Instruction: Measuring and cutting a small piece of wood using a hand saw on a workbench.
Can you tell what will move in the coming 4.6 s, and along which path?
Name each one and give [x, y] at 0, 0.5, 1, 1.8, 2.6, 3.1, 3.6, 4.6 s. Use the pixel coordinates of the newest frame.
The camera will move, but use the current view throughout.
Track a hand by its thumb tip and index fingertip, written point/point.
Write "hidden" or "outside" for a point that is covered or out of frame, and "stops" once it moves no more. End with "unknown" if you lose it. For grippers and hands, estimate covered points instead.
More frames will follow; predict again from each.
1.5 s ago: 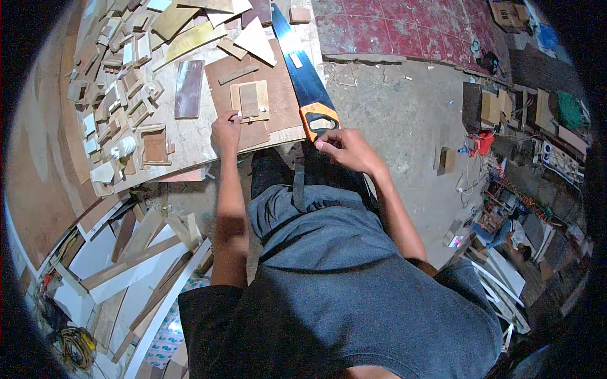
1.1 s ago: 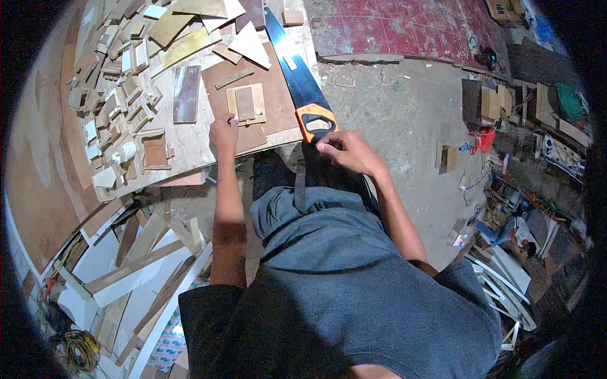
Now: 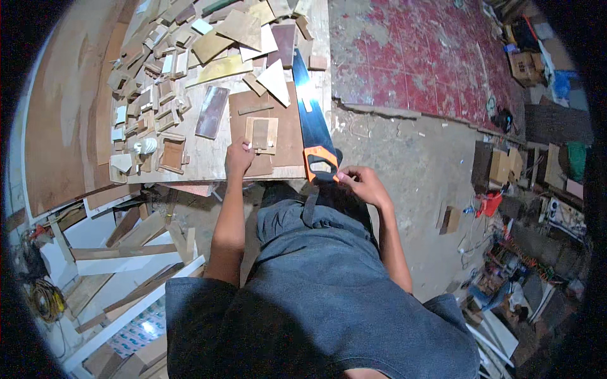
tiny pale wood block: [249, 145] [240, 178] [215, 198] [169, 203] [162, 228] [166, 233] [129, 222] [124, 210]
white glue-coated applicator stick: [141, 147] [141, 147] [141, 147] [141, 147] [147, 138] [130, 142] [121, 194] [135, 202]
left hand: [251, 148]/[247, 144] [243, 181]/[240, 176] [216, 203]/[210, 195] [171, 208]/[171, 200] [164, 235]/[162, 231] [162, 236]/[161, 228] [128, 228]/[124, 217] [120, 212]/[119, 203]
right hand: [340, 176]/[341, 178] [285, 199]/[284, 196] [220, 195]/[222, 197] [156, 177]/[164, 170] [147, 142]/[148, 136] [131, 130]/[136, 129] [131, 179]/[127, 171] [163, 208]/[151, 193]

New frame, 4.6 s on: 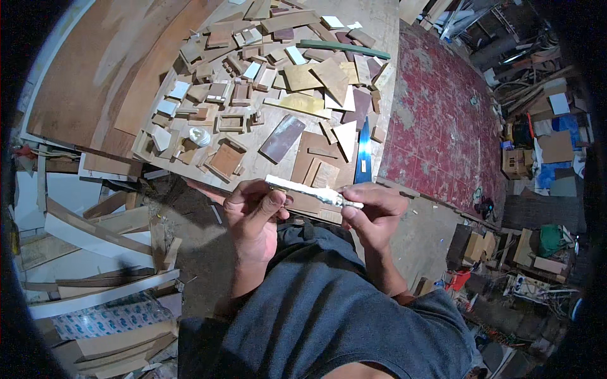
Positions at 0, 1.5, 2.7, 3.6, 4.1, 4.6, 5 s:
tiny pale wood block: [280, 193] [276, 206] [278, 239] [298, 237] [287, 242] [279, 237] [287, 234]
white glue-coated applicator stick: [311, 192] [312, 218] [310, 211] [327, 209] [318, 226] [310, 220] [313, 209]
left hand: [275, 193]/[268, 182] [271, 213]/[261, 199] [270, 245]/[269, 225] [289, 243]/[288, 223] [278, 249]/[281, 233] [271, 244]/[275, 228] [278, 239]/[280, 222]
right hand: [342, 209]/[345, 191] [357, 237]/[351, 234] [353, 192]/[337, 190] [365, 186]/[350, 184] [357, 198]/[344, 194] [346, 193]/[334, 190] [349, 186]/[337, 183]

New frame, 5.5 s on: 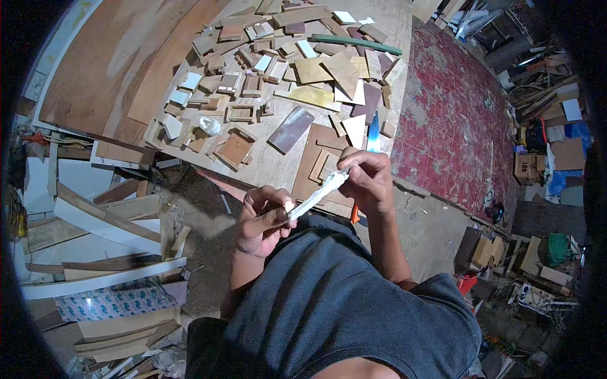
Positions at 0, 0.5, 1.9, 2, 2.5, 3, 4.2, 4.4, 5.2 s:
tiny pale wood block: [288, 207] [287, 211] [269, 213] [264, 210] [264, 210] [267, 198] [252, 200] [249, 200] [229, 173]
white glue-coated applicator stick: [319, 195] [312, 184] [301, 186] [298, 195] [306, 199] [291, 194] [283, 213] [276, 207] [251, 179]
left hand: [282, 213]/[283, 200] [276, 214]/[278, 201] [259, 217]/[262, 203] [257, 216]/[258, 203] [256, 219]/[257, 205] [256, 204]/[255, 192] [245, 206]/[239, 196] [240, 205]/[235, 196] [221, 178]/[217, 168]
right hand: [350, 165]/[339, 163] [343, 162]/[332, 160] [331, 165]/[320, 164] [332, 171]/[320, 167] [342, 185]/[329, 172] [328, 207]/[325, 190] [315, 238]/[317, 230] [310, 231]/[313, 221] [286, 204]/[283, 194]

